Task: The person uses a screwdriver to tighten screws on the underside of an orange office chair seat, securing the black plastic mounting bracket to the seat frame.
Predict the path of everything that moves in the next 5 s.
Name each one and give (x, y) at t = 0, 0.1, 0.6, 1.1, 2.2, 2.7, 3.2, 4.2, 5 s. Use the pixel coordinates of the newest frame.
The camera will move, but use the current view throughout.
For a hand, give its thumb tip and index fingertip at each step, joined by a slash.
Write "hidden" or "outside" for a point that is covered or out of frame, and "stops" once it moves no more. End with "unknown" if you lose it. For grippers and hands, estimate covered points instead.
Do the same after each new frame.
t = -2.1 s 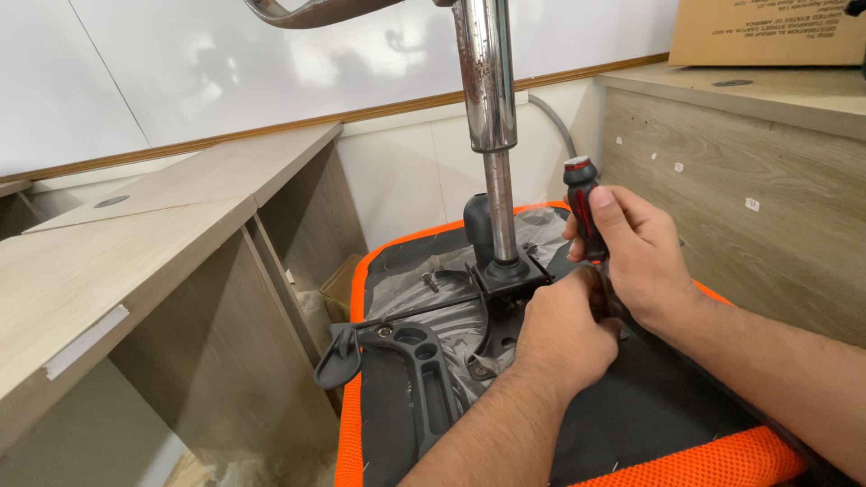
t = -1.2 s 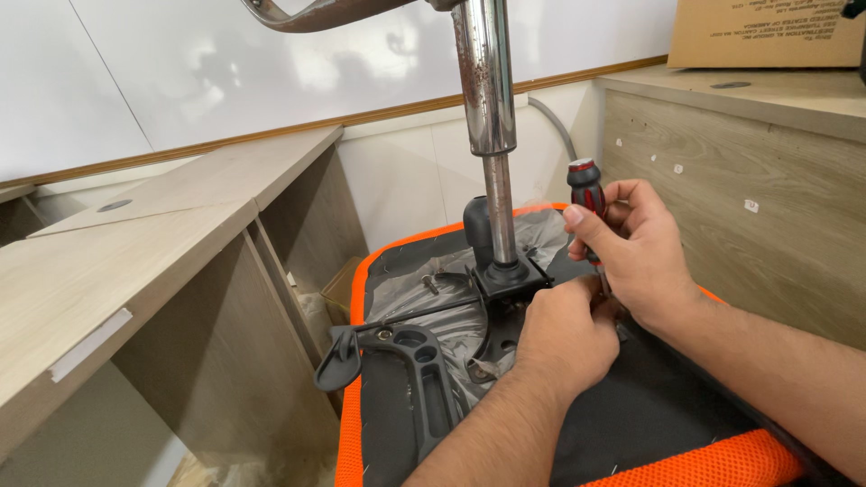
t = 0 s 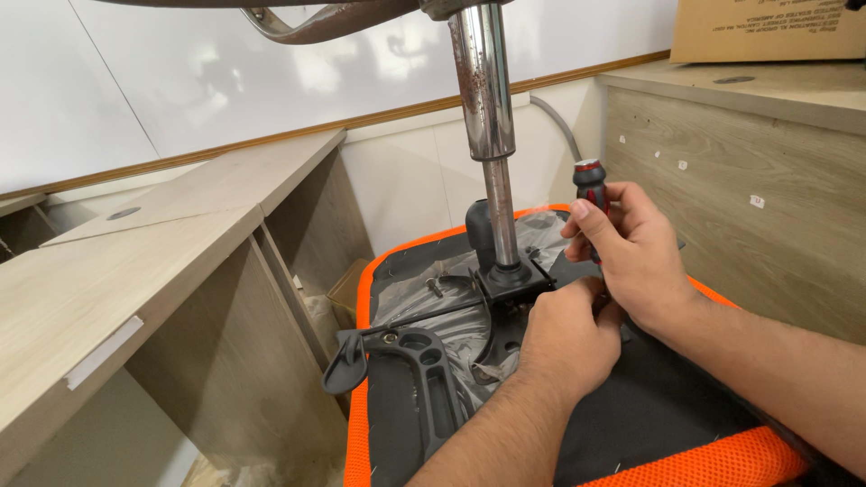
left hand: (618, 306)/(613, 299) (613, 306)/(609, 301) (615, 311)/(603, 306) (620, 304)/(607, 299) (617, 328)/(611, 309) stops
right hand: (583, 209)/(582, 201) (578, 211)/(600, 199) (579, 217)/(552, 230) (567, 222)/(562, 217) (583, 160)/(598, 187) (562, 166)/(589, 196) (575, 180)/(614, 197) (566, 180)/(607, 197) (571, 180)/(598, 187)

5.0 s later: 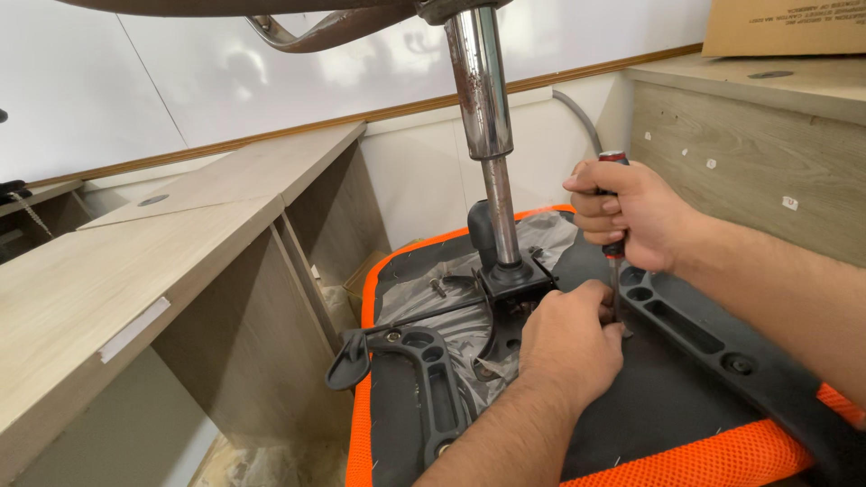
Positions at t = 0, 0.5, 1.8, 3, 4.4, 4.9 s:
left hand: (620, 331)/(611, 311) (620, 331)/(610, 314) (472, 303)/(473, 298) (527, 249)/(483, 222) (514, 208)/(502, 216) (519, 209)/(502, 216)
right hand: (573, 181)/(600, 189) (556, 184)/(583, 194) (529, 164)/(549, 196) (623, 94)/(649, 125) (625, 126)/(613, 141) (633, 140)/(621, 146)

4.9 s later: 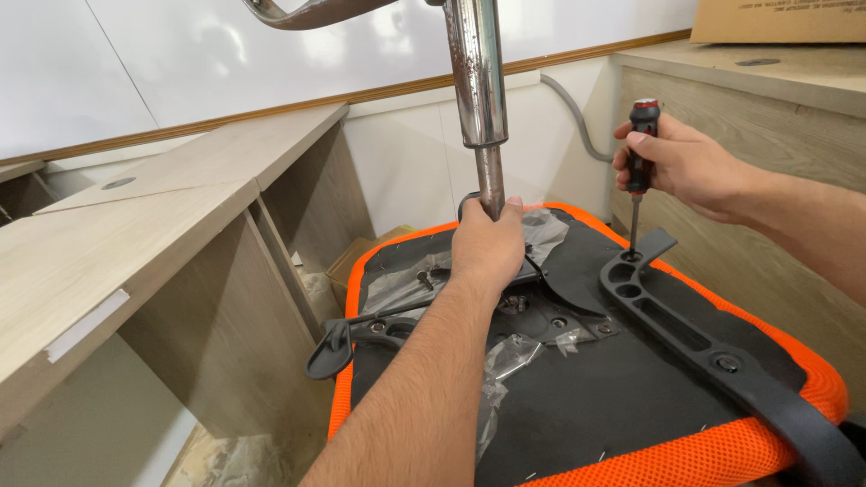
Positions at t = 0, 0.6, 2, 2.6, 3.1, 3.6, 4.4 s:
left hand: (513, 201)/(494, 207) (517, 212)/(494, 208) (507, 233)/(488, 214) (510, 223)/(486, 214) (508, 215)/(492, 217) (517, 217)/(499, 221) (681, 334)/(635, 299)
right hand: (630, 132)/(617, 137) (601, 167)/(594, 166) (625, 191)/(628, 188) (632, 164)/(617, 160) (631, 174)/(640, 164) (651, 178)/(644, 173) (633, 190)/(631, 184)

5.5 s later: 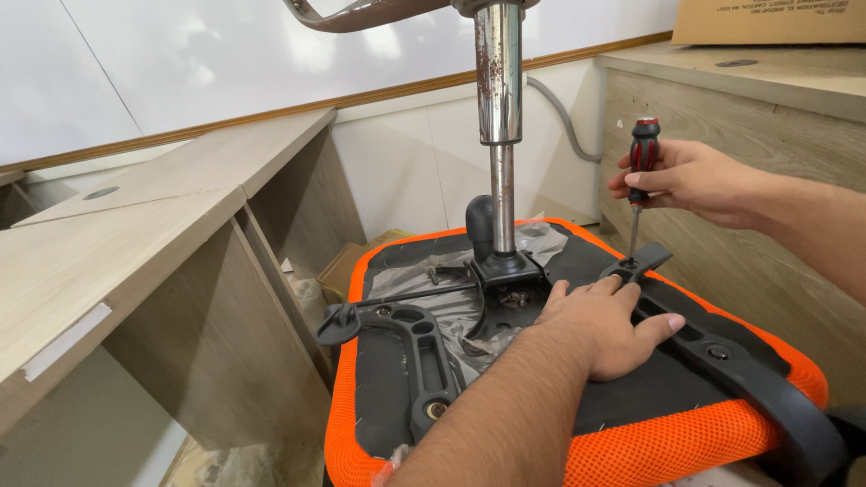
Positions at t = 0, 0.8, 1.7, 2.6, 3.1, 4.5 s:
right hand: (628, 174)/(619, 170) (634, 178)/(618, 176) (616, 183)/(634, 178) (617, 201)/(631, 190) (618, 206)/(633, 193) (627, 180)/(628, 177)

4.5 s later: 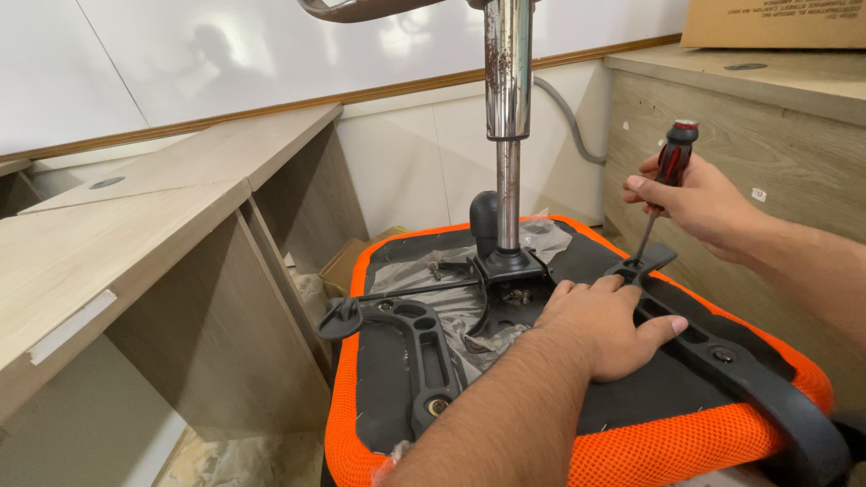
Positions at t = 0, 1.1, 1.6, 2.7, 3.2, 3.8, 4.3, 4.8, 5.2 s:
right hand: (637, 178)/(638, 175) (643, 168)/(658, 129) (651, 162)/(668, 130) (646, 172)/(660, 163) (638, 186)/(647, 177) (635, 179)/(632, 183) (634, 193)/(640, 191) (651, 180)/(648, 181) (654, 169)/(639, 170)

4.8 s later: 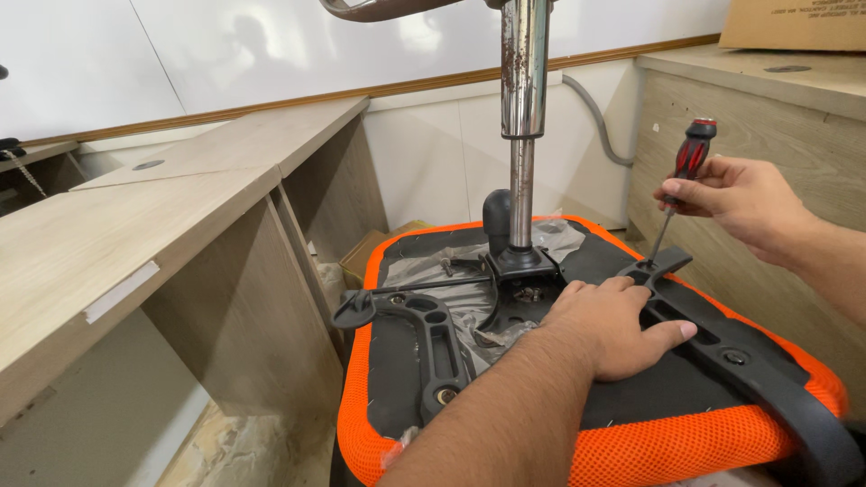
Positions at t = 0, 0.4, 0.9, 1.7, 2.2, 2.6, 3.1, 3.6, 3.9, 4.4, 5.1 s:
left hand: (692, 331)/(640, 297) (690, 328)/(642, 297) (692, 331)/(641, 299) (692, 331)/(641, 299) (693, 332)/(645, 301) (693, 332)/(643, 301) (693, 332)/(642, 302) (695, 332)/(643, 302) (680, 308)/(632, 289) (562, 241)/(516, 216) (578, 249)/(505, 211)
right hand: (673, 183)/(670, 183) (676, 172)/(661, 172) (671, 170)/(656, 172) (650, 181)/(660, 175) (647, 188)/(653, 179) (650, 188)/(648, 181) (658, 183)/(653, 181) (663, 175)/(652, 175) (658, 173)/(650, 169) (651, 179)/(646, 171) (659, 172)/(647, 171)

